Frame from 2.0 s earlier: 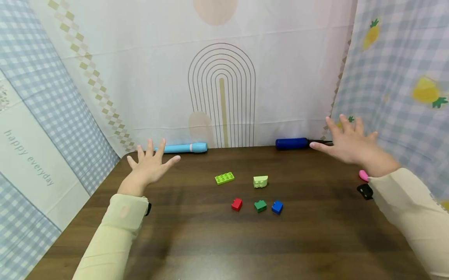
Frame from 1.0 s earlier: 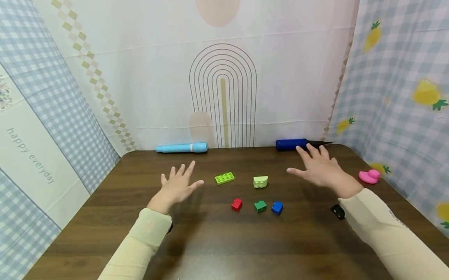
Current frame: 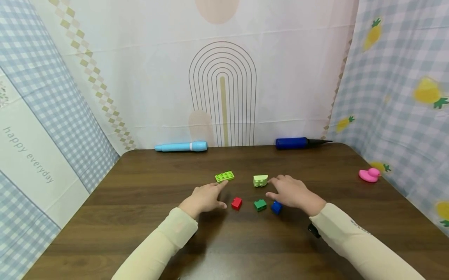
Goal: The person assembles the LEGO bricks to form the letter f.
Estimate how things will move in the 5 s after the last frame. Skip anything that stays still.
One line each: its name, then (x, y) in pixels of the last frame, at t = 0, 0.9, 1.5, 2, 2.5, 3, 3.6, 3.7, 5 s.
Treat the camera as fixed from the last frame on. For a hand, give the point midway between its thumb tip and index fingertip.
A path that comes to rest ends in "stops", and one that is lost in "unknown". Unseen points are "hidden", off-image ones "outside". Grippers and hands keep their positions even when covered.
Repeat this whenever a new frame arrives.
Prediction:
dark green LEGO brick: (260, 205) (258, 205) (257, 202) (255, 198) (253, 200) (246, 200) (244, 201) stops
left hand: (229, 193) (239, 203) (238, 201) (239, 203) (238, 205) (243, 206) stops
right hand: (269, 189) (259, 206) (258, 204) (254, 199) (253, 198) (248, 197) (245, 195) stops

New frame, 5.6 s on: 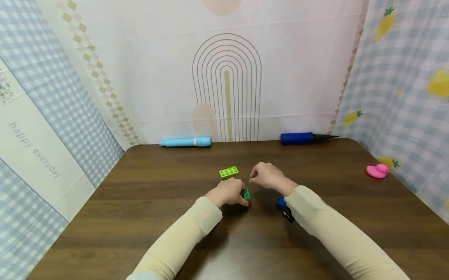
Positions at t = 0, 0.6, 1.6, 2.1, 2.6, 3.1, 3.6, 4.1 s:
lime green flat LEGO plate: (229, 172) (229, 172) (227, 175) (241, 167) (252, 176) (253, 185) (249, 191) (249, 191)
right hand: (250, 182) (234, 171) (234, 176) (244, 168) (255, 177) (257, 187) (253, 193) (252, 194)

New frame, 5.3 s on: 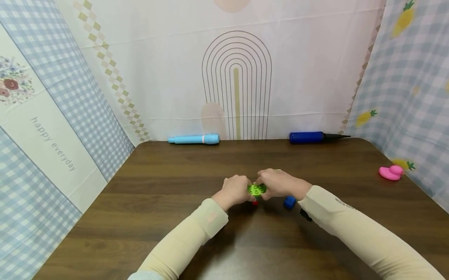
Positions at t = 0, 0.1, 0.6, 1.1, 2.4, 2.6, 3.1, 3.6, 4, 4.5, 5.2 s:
blue LEGO brick: (290, 202) (290, 202) (290, 202) (290, 202) (279, 185) (270, 184) (257, 185) stops
right hand: (260, 192) (260, 192) (261, 194) (261, 193) (281, 189) (269, 187) (257, 187) stops

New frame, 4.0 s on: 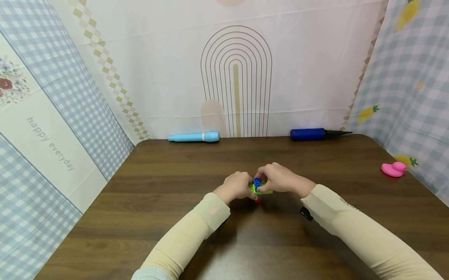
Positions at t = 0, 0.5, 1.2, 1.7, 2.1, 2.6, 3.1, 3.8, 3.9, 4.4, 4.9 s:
pale green curved LEGO brick: (272, 172) (272, 172) (272, 172) (272, 172) (272, 172) (274, 172) (273, 173) (279, 182) (280, 183) (281, 183) (274, 170)
right hand: (258, 186) (258, 187) (259, 187) (260, 181) (276, 168) (277, 170) (275, 172) (282, 178) (283, 179) (281, 183) (274, 173)

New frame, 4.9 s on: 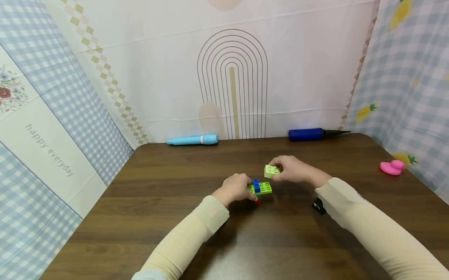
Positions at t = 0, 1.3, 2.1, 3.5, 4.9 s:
dark green LEGO brick: (258, 197) (261, 198) (262, 199) (261, 200) (254, 187)
pale green curved LEGO brick: (272, 171) (264, 179) (265, 183) (265, 184) (259, 171)
left hand: (256, 194) (257, 192) (262, 188) (259, 188) (249, 186)
right hand: (272, 173) (264, 180) (265, 186) (272, 193) (267, 183)

